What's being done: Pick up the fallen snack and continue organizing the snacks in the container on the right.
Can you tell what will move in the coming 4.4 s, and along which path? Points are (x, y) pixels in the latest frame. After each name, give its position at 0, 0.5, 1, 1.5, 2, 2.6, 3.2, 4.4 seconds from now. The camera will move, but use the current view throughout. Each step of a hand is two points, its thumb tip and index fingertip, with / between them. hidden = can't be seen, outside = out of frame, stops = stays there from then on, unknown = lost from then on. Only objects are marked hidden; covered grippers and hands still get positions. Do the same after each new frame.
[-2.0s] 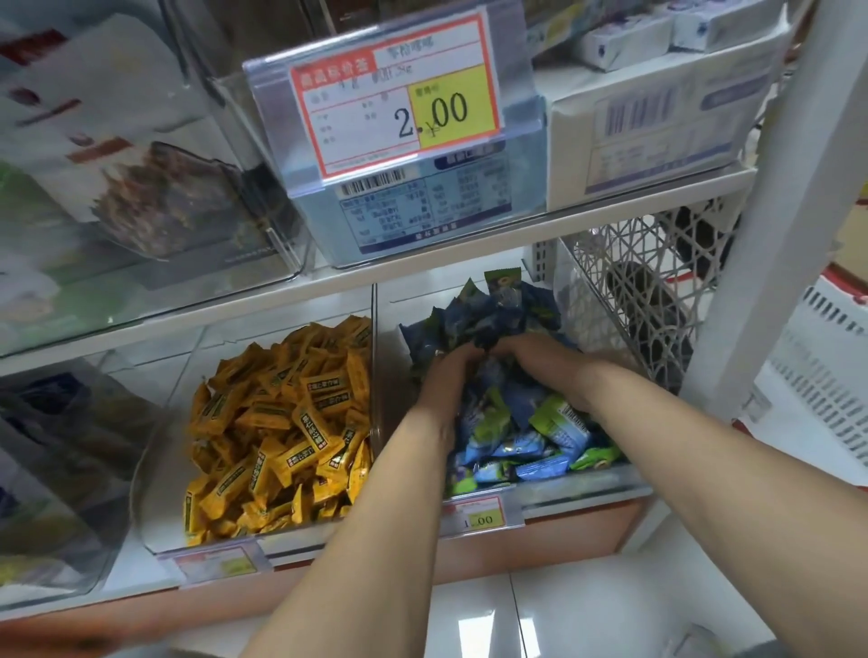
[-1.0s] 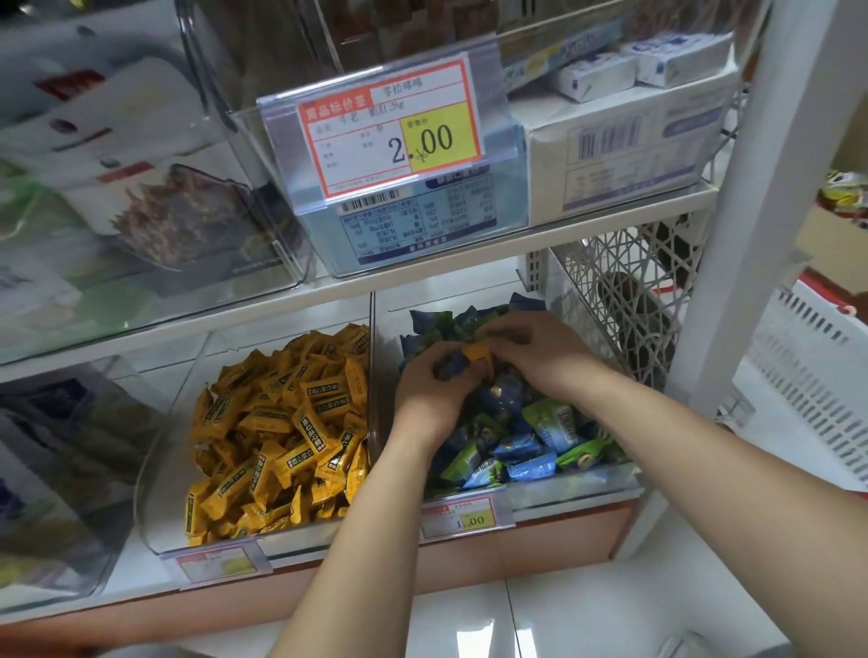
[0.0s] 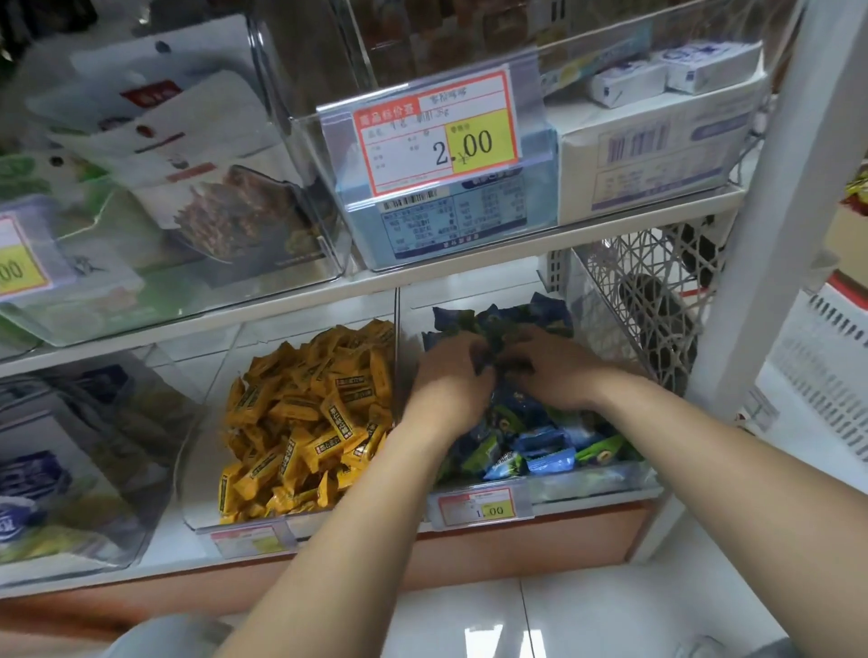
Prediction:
pile of blue-green snack packets: (518, 402) (520, 403) (509, 379) (493, 396) (524, 390) (522, 387) (521, 394) (511, 385)
left hand: (488, 365)/(487, 349) (491, 347)/(488, 345) (377, 391)/(363, 352) (355, 387)/(348, 354) (510, 358)/(436, 342) (481, 314)/(498, 327) (519, 367)/(507, 376) (517, 397)/(467, 351)
right hand: (506, 374)/(489, 368) (513, 389)/(507, 381) (437, 435)/(423, 398) (466, 374)/(471, 364) (501, 348)/(536, 327) (509, 297)/(505, 316) (514, 378)/(539, 397) (512, 414)/(543, 376)

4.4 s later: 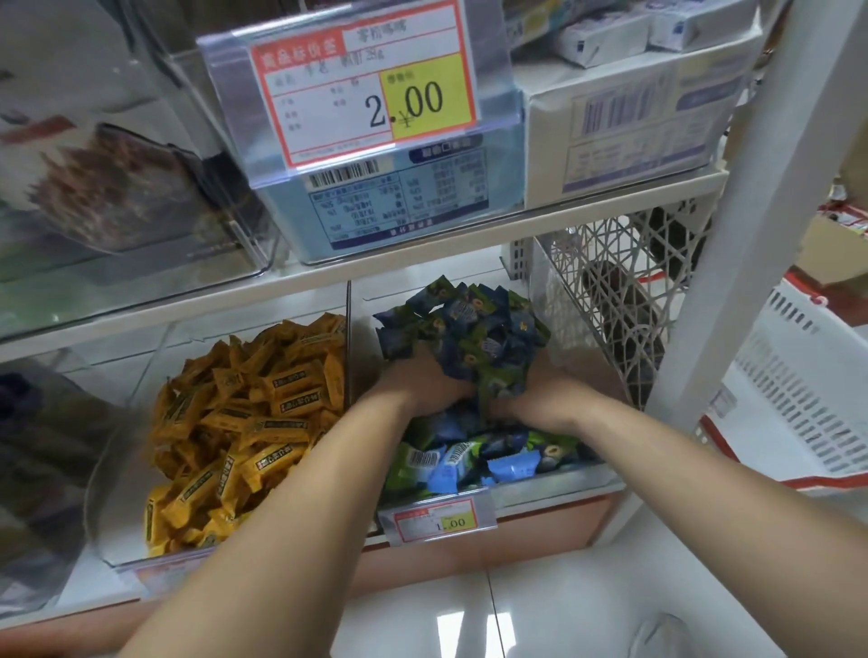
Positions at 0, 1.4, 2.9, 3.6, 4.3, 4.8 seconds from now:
pile of blue-green snack packets: (475, 380) (444, 386) (469, 385) (455, 390) (473, 382) (472, 374)
left hand: (481, 393)/(429, 344) (419, 463)/(398, 467) (448, 423)/(465, 404) (376, 415)/(370, 381) (429, 377)/(425, 348) (503, 415)/(417, 389)
right hand: (477, 411)/(508, 368) (474, 391)/(473, 389) (496, 362)/(497, 327) (486, 437)/(502, 398) (484, 444)/(507, 384) (489, 441)/(498, 397)

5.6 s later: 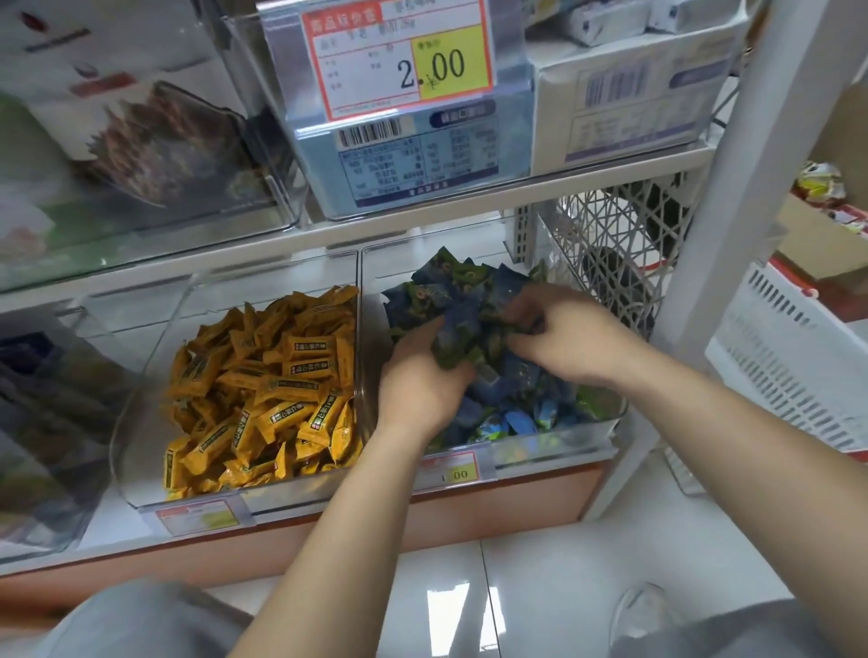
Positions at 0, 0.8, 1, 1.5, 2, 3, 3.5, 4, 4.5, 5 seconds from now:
pile of blue-green snack packets: (488, 355) (458, 349) (458, 349) (458, 349) (458, 349) (479, 355) (480, 357) (477, 357) (478, 359) (485, 358)
yellow snack packet: hidden (498, 431) (496, 421) (489, 386) (301, 355) hidden hidden hidden hidden hidden
left hand: (471, 355)/(464, 322) (496, 469)/(486, 433) (496, 467)/(484, 431) (501, 422)/(469, 377) (319, 358)/(296, 344) (455, 312)/(464, 325) (430, 300)/(444, 305) (454, 352)/(428, 333) (463, 366)/(455, 365) (464, 369)/(474, 358)
right hand: (504, 339)/(498, 324) (501, 418)/(495, 420) (491, 429)/(501, 413) (485, 374)/(491, 366) (469, 352)/(470, 337) (475, 308)/(472, 333) (499, 291)/(493, 317) (479, 366)/(466, 350) (466, 367)/(458, 357) (496, 357)/(487, 358)

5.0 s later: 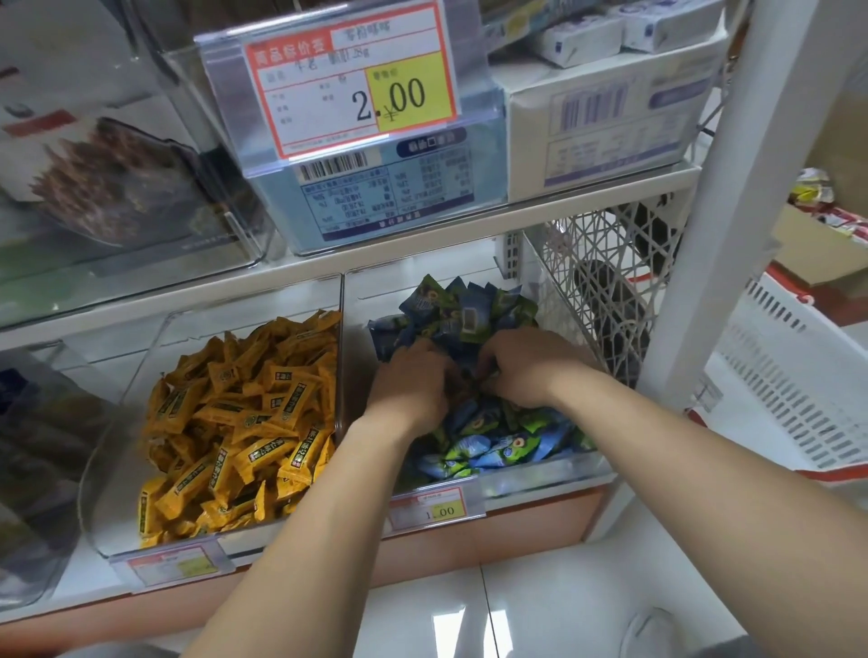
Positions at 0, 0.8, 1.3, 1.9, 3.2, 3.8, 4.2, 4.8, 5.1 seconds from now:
pile of blue-green snack packets: (475, 383) (455, 384) (456, 385) (465, 397) (434, 424) (461, 393) (488, 393) (454, 387) (441, 396)
yellow snack packet: hidden hidden hidden (428, 330) (359, 347) hidden hidden hidden hidden
left hand: (454, 393)/(464, 381) (328, 320)/(332, 317) (371, 387)/(354, 335) (372, 386)/(367, 360) (367, 357)/(361, 321) (422, 394)/(420, 361) (479, 385)/(450, 339) (330, 372)/(321, 321) (262, 373)/(251, 340)
right hand: (486, 381)/(477, 382) (447, 377)/(451, 367) (421, 330)/(430, 290) (429, 390)/(430, 376) (381, 336)/(376, 337) (435, 435)/(433, 379) (484, 310)/(483, 280) (450, 379)/(462, 343) (400, 384)/(413, 327)

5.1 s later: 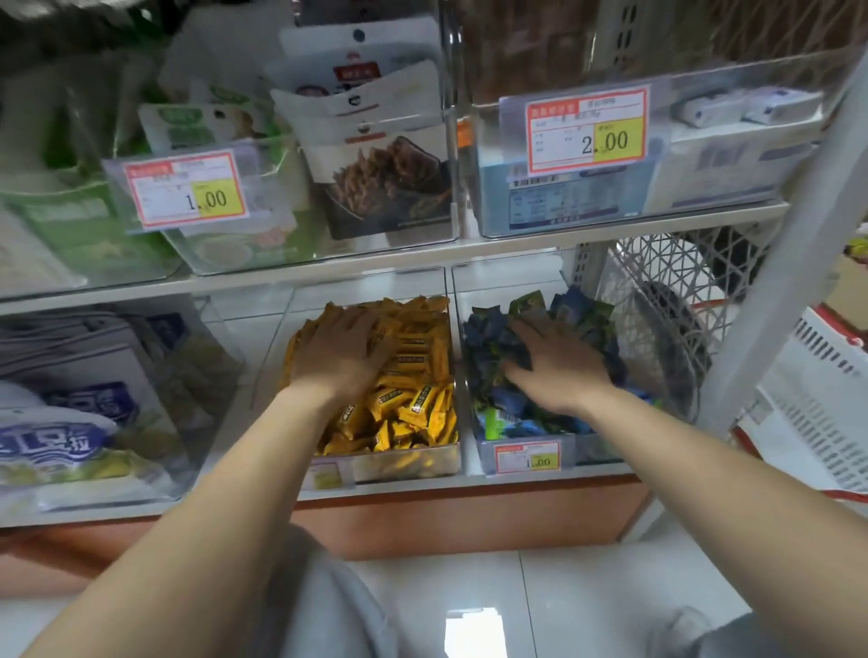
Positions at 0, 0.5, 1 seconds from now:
left hand: (392, 336)/(377, 310) (411, 356)/(403, 332) (441, 328)/(440, 309)
right hand: (499, 359)/(509, 316) (486, 378)/(497, 335) (488, 361)/(500, 322)

